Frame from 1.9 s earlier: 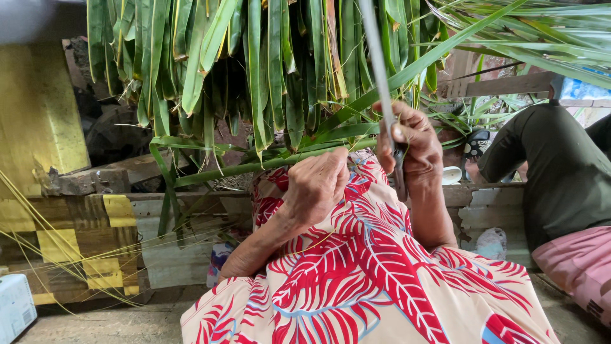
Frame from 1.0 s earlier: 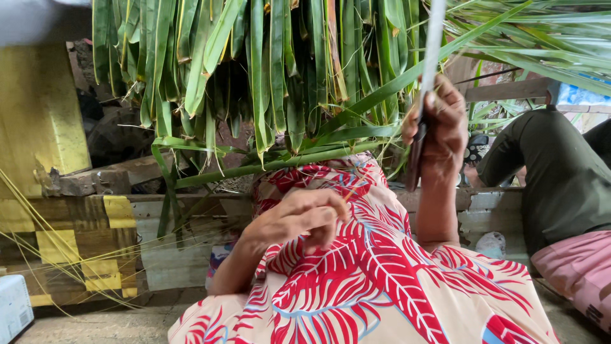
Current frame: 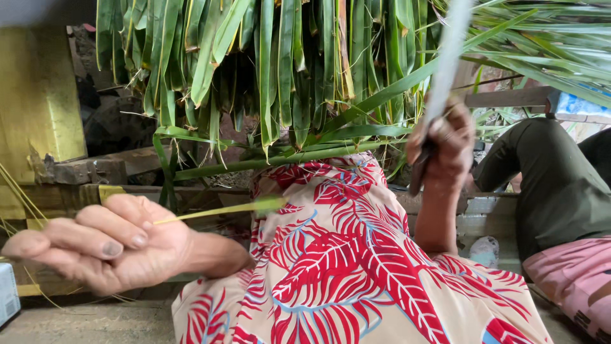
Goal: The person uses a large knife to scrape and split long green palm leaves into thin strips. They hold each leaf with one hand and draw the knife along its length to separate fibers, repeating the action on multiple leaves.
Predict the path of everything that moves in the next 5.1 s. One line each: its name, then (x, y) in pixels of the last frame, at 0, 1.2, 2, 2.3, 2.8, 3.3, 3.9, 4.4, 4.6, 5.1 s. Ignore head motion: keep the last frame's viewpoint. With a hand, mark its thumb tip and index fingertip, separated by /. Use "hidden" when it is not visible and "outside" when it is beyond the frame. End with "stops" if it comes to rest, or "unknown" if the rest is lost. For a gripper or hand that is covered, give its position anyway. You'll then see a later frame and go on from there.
large knife with dark handle: (445, 75) (323, 83) (289, 111) (287, 113) (351, 69) (371, 65) (307, 105) (355, 68) (437, 50) (290, 123)
thin yellow-green palm leaf rib: (177, 219) (187, 178) (280, 172) (281, 174) (307, 155) (313, 155) (287, 179) (307, 163) (297, 166) (301, 171)
left hand: (50, 260)/(28, 243) (269, 188)/(273, 184) (310, 142)/(310, 152) (309, 146)/(311, 156) (306, 159)/(311, 162) (315, 160)/(316, 165) (324, 149)/(326, 153) (312, 165)/(316, 169) (293, 172)/(297, 175) (321, 159)/(321, 165)
right hand: (431, 124)/(428, 101) (342, 128)/(335, 105) (327, 154)/(317, 130) (328, 157)/(323, 138) (364, 116)/(363, 100) (378, 109)/(373, 91) (344, 147)/(338, 137) (371, 112)/(366, 100) (431, 75)/(431, 59) (334, 162)/(324, 154)

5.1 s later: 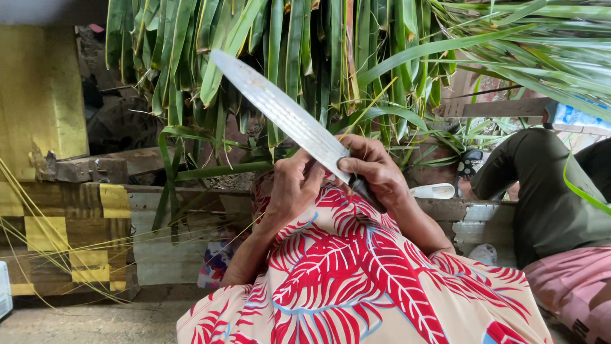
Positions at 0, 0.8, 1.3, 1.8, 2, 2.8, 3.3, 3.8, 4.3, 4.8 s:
large knife with dark handle: (296, 124) (308, 116) (374, 79) (298, 138) (307, 125) (327, 96) (409, 71) (387, 72) (383, 72) (373, 75)
thin yellow-green palm leaf rib: (305, 172) (303, 175) (312, 173) (304, 168) (305, 170) (315, 169) (290, 182) (231, 191) (135, 201) (136, 240)
left hand: (326, 160)/(326, 166) (325, 163)/(328, 169) (317, 173)/(321, 177) (323, 153)/(325, 170) (329, 157)/(333, 173) (315, 171)/(319, 179) (288, 187)/(293, 192) (275, 179)/(279, 178) (192, 203)/(197, 199) (199, 237)/(205, 241)
right hand: (338, 164)/(328, 155) (345, 160)/(334, 148) (382, 124)/(370, 104) (344, 171)/(333, 148) (345, 164)/(335, 136) (357, 147)/(351, 134) (409, 100)/(402, 77) (394, 107)/(387, 88) (392, 107)/(386, 89) (384, 109)/(378, 92)

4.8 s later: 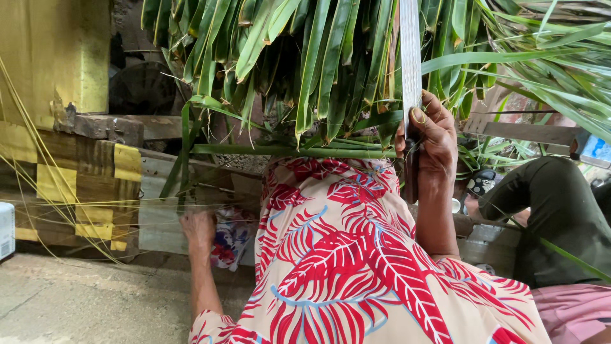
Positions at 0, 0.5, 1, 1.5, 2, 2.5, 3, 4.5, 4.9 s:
large knife with dark handle: (411, 75) (410, 78) (400, 81) (401, 84) (405, 87) (412, 90) (413, 98) (416, 103) (374, 100)
long green palm leaf: hidden hidden hidden hidden hidden hidden (257, 15) (318, 12) (403, 44)
left hand: (204, 211)/(209, 216) (215, 202)/(206, 191) (233, 181)/(217, 166) (244, 177)/(248, 172) (287, 150)/(279, 138) (329, 96)/(333, 97) (286, 5)/outside (310, 64)/(306, 38) (352, 116)/(357, 103)
right hand: (416, 111)/(413, 93) (413, 115)/(410, 95) (406, 118)/(401, 99) (407, 121)/(403, 102) (409, 126)/(405, 106) (411, 132)/(410, 112) (402, 148)/(403, 135) (402, 159)/(407, 136) (376, 152)/(374, 121)

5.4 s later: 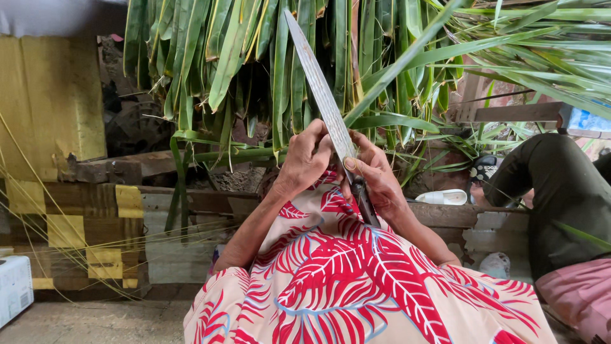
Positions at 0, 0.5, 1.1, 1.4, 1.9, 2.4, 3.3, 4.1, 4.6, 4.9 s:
large knife with dark handle: (330, 115) (322, 122) (320, 126) (321, 128) (320, 120) (306, 131) (300, 133) (383, 75) (359, 91) (404, 69)
long green palm leaf: (401, 63) (449, 83) (441, 91) (442, 93) (436, 93) (423, 94) (409, 90) (399, 106) (393, 104) (390, 121)
left hand: (330, 138)/(336, 140) (344, 148)/(350, 155) (342, 157)/(349, 149) (338, 163)/(349, 156) (348, 162)/(349, 172) (343, 162)/(346, 176) (339, 157)/(342, 175) (318, 167)/(331, 176) (340, 168)/(345, 172) (302, 173)/(305, 170)
right hand: (345, 161)/(340, 135) (342, 188)/(341, 150) (343, 196)/(332, 144) (347, 201)/(334, 149) (343, 193)/(338, 157) (340, 193)/(337, 155) (339, 190)/(335, 151) (377, 138)/(388, 109) (365, 155)/(370, 125) (390, 127)/(403, 100)

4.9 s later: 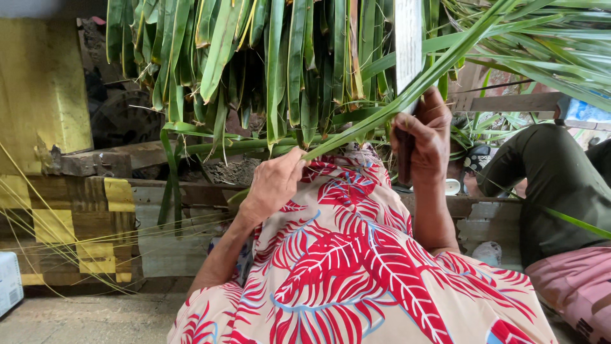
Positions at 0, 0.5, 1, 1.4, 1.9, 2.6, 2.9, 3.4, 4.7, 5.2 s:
large knife with dark handle: (409, 55) (355, 76) (420, 55) (438, 50) (488, 43) (516, 63) (529, 97) (580, 97) (493, 76) (429, 81)
long green palm leaf: (391, 110) (397, 94) (370, 122) (361, 127) (366, 121) (338, 147) (330, 145) (242, 94) (384, 109) (384, 111)
left hand: (301, 164)/(304, 161) (353, 140)/(351, 144) (302, 162)/(303, 167) (288, 164)/(288, 171) (271, 165)/(271, 168) (204, 204)/(203, 212) (154, 203)/(158, 186) (120, 178)/(137, 183) (384, 134)/(369, 146) (392, 125)/(387, 125)
right hand: (393, 117)/(407, 88) (363, 144)/(371, 112) (405, 111)/(417, 85) (423, 107)/(433, 84) (471, 89)/(473, 54) (500, 92)/(504, 66) (527, 95)/(537, 73) (555, 106)/(565, 108) (438, 159)/(459, 128) (407, 143)/(413, 128)

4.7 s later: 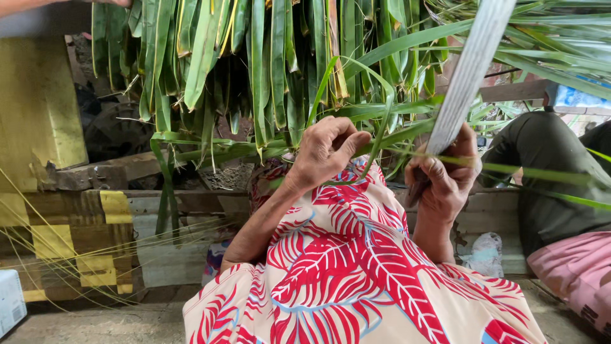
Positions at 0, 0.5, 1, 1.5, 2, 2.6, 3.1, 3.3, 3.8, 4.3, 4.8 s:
large knife with dark handle: (470, 72) (409, 80) (422, 75) (582, 145) (380, 110) (459, 74) (486, 66) (497, 63) (490, 66) (336, 111) (300, 113)
long green palm leaf: (368, 110) (367, 112) (371, 112) (356, 100) (370, 129) (344, 150) (317, 158) (285, 156) (288, 101) (381, 91) (368, 101)
left hand: (369, 134)/(356, 147) (375, 125)/(371, 125) (364, 127)/(365, 126) (319, 113)/(320, 114) (367, 145)/(366, 146) (306, 170)/(307, 169) (241, 195)/(243, 191) (196, 202)/(189, 199) (181, 188)/(187, 181) (326, 138)/(334, 139) (332, 148)/(339, 155)
right hand: (423, 156)/(441, 124) (392, 142)/(398, 127) (397, 134)/(409, 114) (545, 146)/(599, 153) (386, 162)/(392, 138) (437, 124)/(438, 104) (464, 108)/(461, 91) (475, 105)/(474, 85) (461, 105)/(470, 95) (361, 160)/(367, 118) (334, 162)/(325, 133)

